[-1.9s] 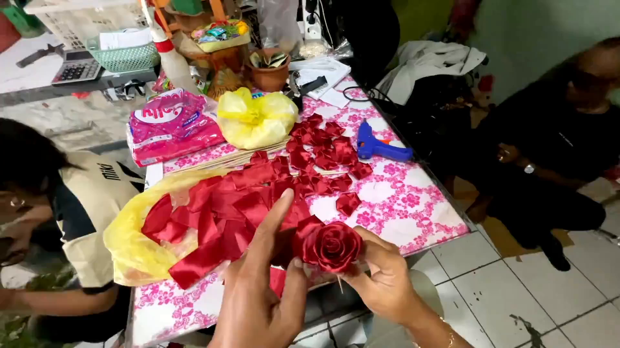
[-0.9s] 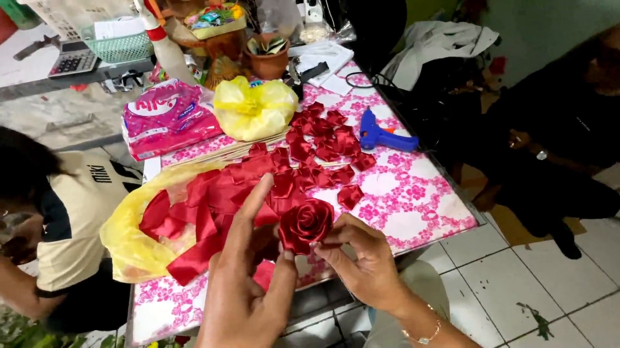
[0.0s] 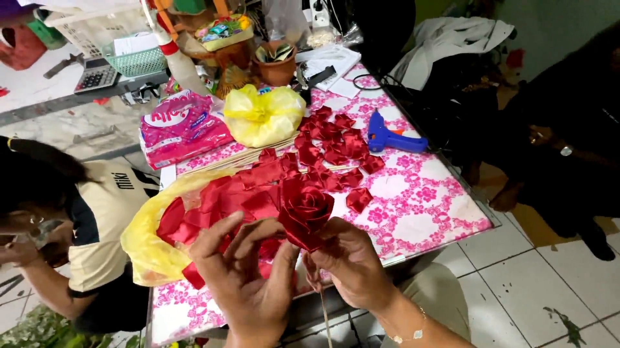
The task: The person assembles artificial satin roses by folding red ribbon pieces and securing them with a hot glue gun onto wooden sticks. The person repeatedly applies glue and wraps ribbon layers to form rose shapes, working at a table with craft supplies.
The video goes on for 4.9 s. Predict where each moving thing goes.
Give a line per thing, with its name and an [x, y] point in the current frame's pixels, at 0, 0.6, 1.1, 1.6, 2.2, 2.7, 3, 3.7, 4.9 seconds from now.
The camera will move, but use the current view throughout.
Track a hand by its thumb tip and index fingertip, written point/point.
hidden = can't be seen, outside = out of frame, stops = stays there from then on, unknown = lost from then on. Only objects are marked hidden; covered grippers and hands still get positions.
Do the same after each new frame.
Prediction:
red satin rose on a wooden stick: [306, 208] [289, 204] [287, 204] [297, 201] [307, 207] [310, 211] [308, 213] [283, 210] [291, 215]
left hand: [293, 242]/[237, 220] [295, 230]/[285, 223] [289, 228]/[280, 224] [301, 230]/[281, 223] [306, 233]/[293, 220] [306, 238]/[297, 225] [302, 239]/[304, 225] [282, 237]/[282, 222] [291, 240]/[292, 224]
right hand: [314, 255]/[314, 242] [304, 241]/[317, 225] [308, 247]/[322, 219] [318, 225]/[325, 221] [322, 222]/[332, 223] [317, 226]/[337, 206] [307, 232]/[328, 205] [322, 244]/[324, 235] [313, 272]/[317, 255]

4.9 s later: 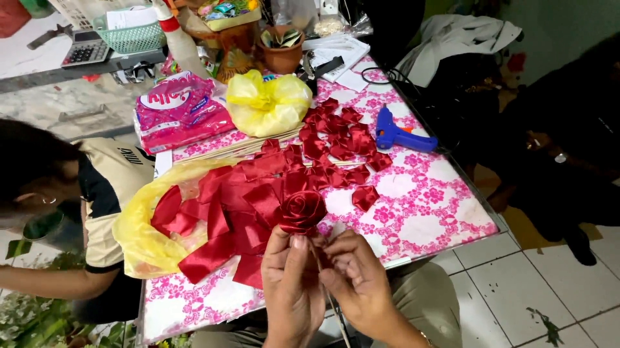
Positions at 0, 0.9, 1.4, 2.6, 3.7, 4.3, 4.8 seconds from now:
red satin rose on a wooden stick: [301, 212] [332, 246] [332, 218] [363, 166] [312, 164] stops
left hand: [302, 239]/[302, 222] [344, 257]/[334, 247] [355, 260]/[317, 197] [278, 204]/[279, 192] [284, 172]/[281, 157] [292, 165]/[287, 165] [247, 155]/[246, 174]
right hand: [324, 273]/[326, 255] [344, 277]/[334, 264] [352, 272]/[341, 278] [374, 240]/[366, 239] [340, 160]/[346, 160] [305, 159]/[291, 166] [347, 113]/[349, 114]

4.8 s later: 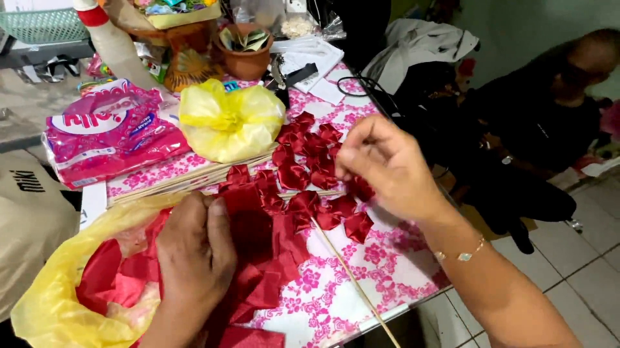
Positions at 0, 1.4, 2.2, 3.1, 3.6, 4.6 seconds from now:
blue hot glue gun: hidden [381, 159] [381, 105] [316, 199] stops
left hand: [215, 204]/[213, 228] [234, 200]/[243, 185] [230, 209]/[231, 167] [228, 209]/[230, 167] [229, 209]/[232, 168] [226, 210]/[226, 167]
right hand: [344, 155]/[346, 155] [397, 156]/[390, 139] [367, 143]/[366, 143] [310, 223]/[319, 215] [308, 223]/[317, 216] [308, 221]/[315, 212]

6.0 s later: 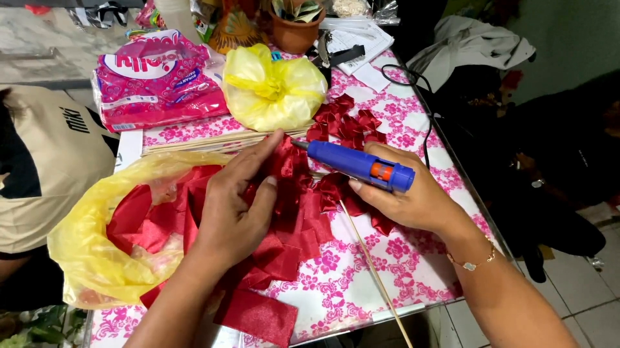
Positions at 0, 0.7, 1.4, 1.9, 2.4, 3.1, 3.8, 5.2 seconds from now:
red satin rose on a wooden stick: [332, 189] [332, 189] [332, 189] [332, 189] [332, 189] [332, 189] [367, 173] [418, 305]
blue hot glue gun: [358, 165] [350, 181] [347, 182] [429, 92] [412, 138] [418, 146] stops
folded red satin petal: [285, 157] [278, 153] [285, 155] [267, 147] [268, 146] [269, 150] [272, 151] outside
left hand: [269, 178]/[279, 132] [266, 175]/[274, 128] [269, 177]/[279, 130] [258, 168]/[260, 118] [264, 166]/[261, 117] [262, 170]/[265, 118] [266, 170]/[269, 121] outside/[394, 272]
right hand: [349, 184]/[369, 182] [344, 203]/[361, 197] [344, 203]/[351, 189] [418, 129]/[441, 117] [414, 156]/[420, 134] [369, 241]/[385, 242] [381, 237]/[376, 242] [399, 330]/[399, 313]

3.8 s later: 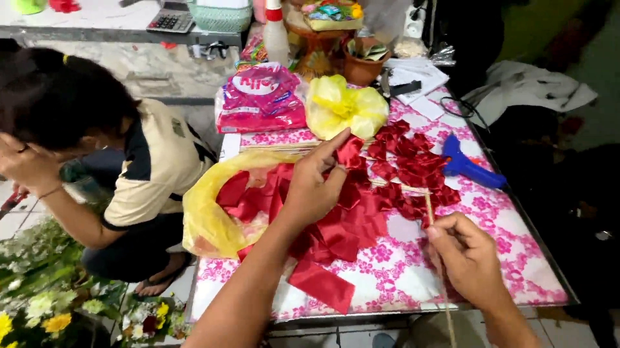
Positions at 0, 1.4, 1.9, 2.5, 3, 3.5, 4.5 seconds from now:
red satin rose on a wooden stick: [424, 176] [464, 294] [464, 307] [459, 296] [457, 291] [455, 284] [458, 265]
folded red satin petal: [349, 152] [449, 292] [444, 293] [441, 289] [442, 292] [440, 290] hidden
left hand: [342, 166]/[349, 128] [438, 317]/[451, 234] [434, 324]/[445, 236] [437, 317]/[447, 236] [441, 317]/[450, 235] [443, 315]/[449, 231] [440, 294]/[438, 263]
right hand: [432, 233]/[427, 238] [445, 319]/[446, 304] [452, 311]/[447, 291] [447, 312]/[450, 315] [448, 312]/[448, 314] [452, 311]/[446, 310] [455, 314]/[446, 315]

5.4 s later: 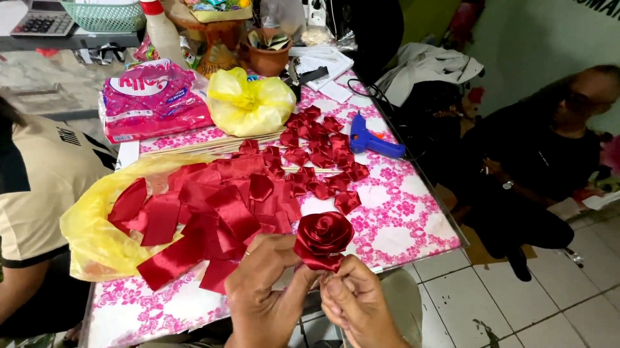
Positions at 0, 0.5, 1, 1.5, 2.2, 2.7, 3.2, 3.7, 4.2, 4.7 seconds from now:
red satin rose on a wooden stick: [324, 238] [314, 238] [306, 236] [309, 241] [329, 266] [331, 271] [331, 283] [333, 295] [329, 282] [321, 242]
left hand: [322, 256]/[314, 260] [319, 253]/[302, 256] [323, 258]/[299, 241] [325, 258]/[314, 249] [340, 320]/[344, 253] [351, 330]/[340, 238] [346, 291]/[346, 270] [350, 302]/[351, 286] [352, 295]/[334, 254] [330, 264]/[309, 213]
right hand: [329, 282]/[334, 285] [321, 283]/[325, 285] [319, 281]/[321, 286] [320, 287]/[324, 292] [338, 300]/[331, 293] [339, 305]/[325, 292] [333, 303]/[338, 264] [342, 304]/[330, 296] [337, 301]/[334, 291] [329, 293]/[328, 297]

